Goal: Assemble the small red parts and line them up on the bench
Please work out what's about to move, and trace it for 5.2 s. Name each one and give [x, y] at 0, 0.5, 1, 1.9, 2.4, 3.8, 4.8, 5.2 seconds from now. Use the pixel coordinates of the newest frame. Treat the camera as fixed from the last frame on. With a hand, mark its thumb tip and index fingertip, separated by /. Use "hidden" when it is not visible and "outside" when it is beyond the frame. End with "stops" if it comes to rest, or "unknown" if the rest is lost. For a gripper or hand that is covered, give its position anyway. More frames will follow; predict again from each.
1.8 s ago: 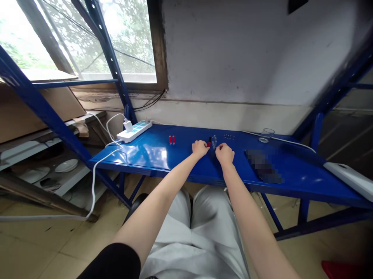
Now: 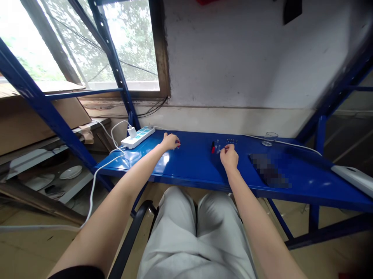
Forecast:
small red cap: [178, 144] [200, 148] [198, 150] [210, 151] [212, 153] stops
small red cap: [174, 144] [174, 144] [174, 144] [174, 144] [174, 144] hidden [187, 148] [187, 148]
small clear plastic vial: [188, 149] [204, 149] [202, 151] [220, 154] stops
small clear plastic vial: [174, 148] [174, 148] [174, 148] [174, 148] [174, 148] hidden [191, 149] [191, 149]
left hand: [179, 145]/[179, 145] [199, 147]/[200, 148] [196, 148]/[197, 150] [213, 154]/[210, 152] [214, 155]/[211, 156] [178, 143]/[176, 140] [184, 145]/[188, 148] [183, 145]/[186, 148]
right hand: [225, 149]/[225, 147] [205, 150]/[205, 152] [204, 152]/[204, 154] [219, 156]/[220, 157] [218, 155]/[218, 157] [221, 150]/[223, 150] [193, 148]/[193, 151] [192, 150]/[191, 154]

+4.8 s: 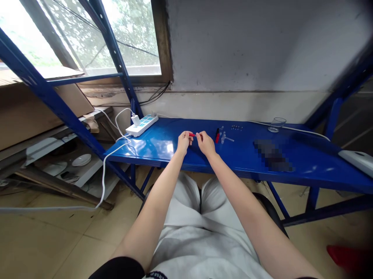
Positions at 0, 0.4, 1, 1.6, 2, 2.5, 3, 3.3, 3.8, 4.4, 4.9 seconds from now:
small red cap: [192, 135] [192, 135] [193, 135] [190, 133] [191, 132] [215, 140] [217, 143] [215, 142] [211, 140] [197, 134] [197, 134]
small clear plastic vial: [195, 136] [195, 136] [196, 136] [194, 137] [205, 133] [222, 141] [222, 143] [222, 143] [223, 142] [200, 139] [201, 139]
left hand: [188, 131]/[192, 135] [188, 131]/[191, 135] [195, 133]/[194, 133] [194, 133]/[193, 133] [195, 133]/[194, 133] [221, 143]/[218, 142] [219, 145]/[215, 142] [219, 145]/[221, 141] [209, 138]/[211, 138] [193, 133]/[193, 133] [192, 132]/[193, 133]
right hand: [198, 134]/[198, 138] [196, 136]/[196, 140] [198, 138]/[195, 136] [198, 138]/[195, 138] [205, 138]/[205, 138] [223, 144]/[224, 145] [222, 145]/[224, 146] [223, 145]/[223, 146] [222, 145]/[223, 146] [200, 141]/[201, 142] [201, 142]/[203, 142]

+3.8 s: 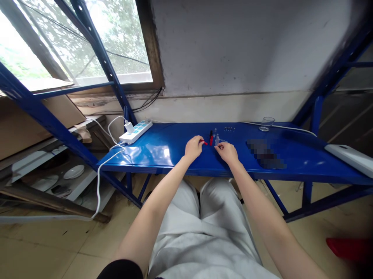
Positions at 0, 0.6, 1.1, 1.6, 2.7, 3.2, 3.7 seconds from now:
small red cap: [205, 143] [191, 138] stops
small clear plastic vial: [216, 144] [194, 143] [195, 142] [195, 142] hidden hidden hidden
left hand: [203, 141]/[204, 141] [186, 138]/[187, 138] [186, 137]/[186, 137] [188, 137]/[186, 137] [192, 139]/[193, 137] [191, 138]/[190, 138] [195, 142]/[194, 143]
right hand: [216, 147]/[217, 148] [194, 145]/[195, 146] [195, 146]/[197, 146] [196, 146]/[197, 145] [195, 144]/[197, 145] stops

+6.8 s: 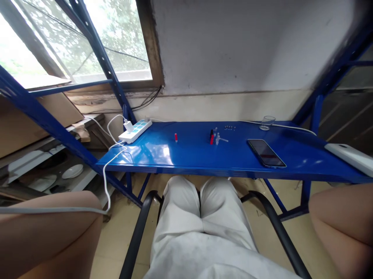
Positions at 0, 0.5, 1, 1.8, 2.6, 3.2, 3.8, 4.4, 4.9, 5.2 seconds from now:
small red cap: [212, 142] [212, 142] [212, 142] [212, 142] [208, 138] stops

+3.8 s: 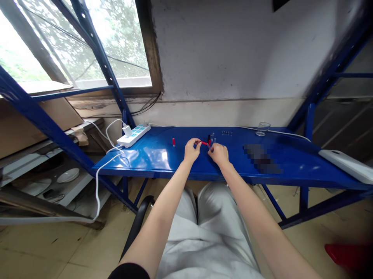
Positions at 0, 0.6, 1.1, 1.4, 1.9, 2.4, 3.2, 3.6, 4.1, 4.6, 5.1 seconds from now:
small red cap: [205, 143] [204, 141] [203, 142] [204, 142] [208, 146] [209, 148] [180, 138] [178, 140] stops
small clear plastic vial: [210, 146] [210, 146] [208, 147] [208, 147] hidden hidden [180, 142] [178, 145] stops
left hand: [200, 143]/[201, 141] [201, 145]/[202, 137] [204, 145]/[201, 139] [204, 146]/[202, 138] [206, 147]/[208, 142] [206, 147]/[207, 146] [180, 134]/[180, 135] [177, 137]/[178, 138] [176, 137]/[176, 139] [177, 139]/[177, 139] [179, 139]/[178, 139]

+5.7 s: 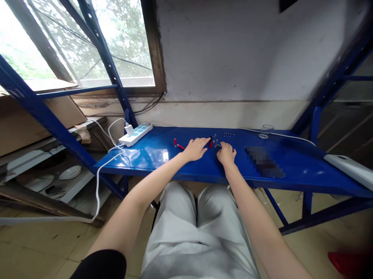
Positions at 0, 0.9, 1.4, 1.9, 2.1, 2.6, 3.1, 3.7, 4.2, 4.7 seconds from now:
small red cap: [211, 144] [210, 144] [203, 143] [204, 144] [204, 143] [204, 143] [208, 145] [207, 149] hidden hidden
small clear plastic vial: [216, 145] [216, 146] [214, 147] [211, 146] [209, 145] [209, 146] hidden hidden hidden [184, 145]
left hand: [206, 148]/[211, 139] [209, 146]/[212, 144] [201, 144]/[200, 143] [201, 144]/[200, 144] [201, 144]/[200, 143] [200, 143]/[202, 141] [205, 147]/[208, 141] [204, 146]/[205, 146] [183, 140]/[185, 139] [183, 142]/[185, 139]
right hand: [222, 150]/[219, 142] [216, 149]/[217, 148] [214, 147]/[216, 148] [215, 147]/[215, 148] [213, 148]/[213, 149] [212, 149]/[211, 150] [209, 148]/[210, 150] [206, 150]/[207, 151] stops

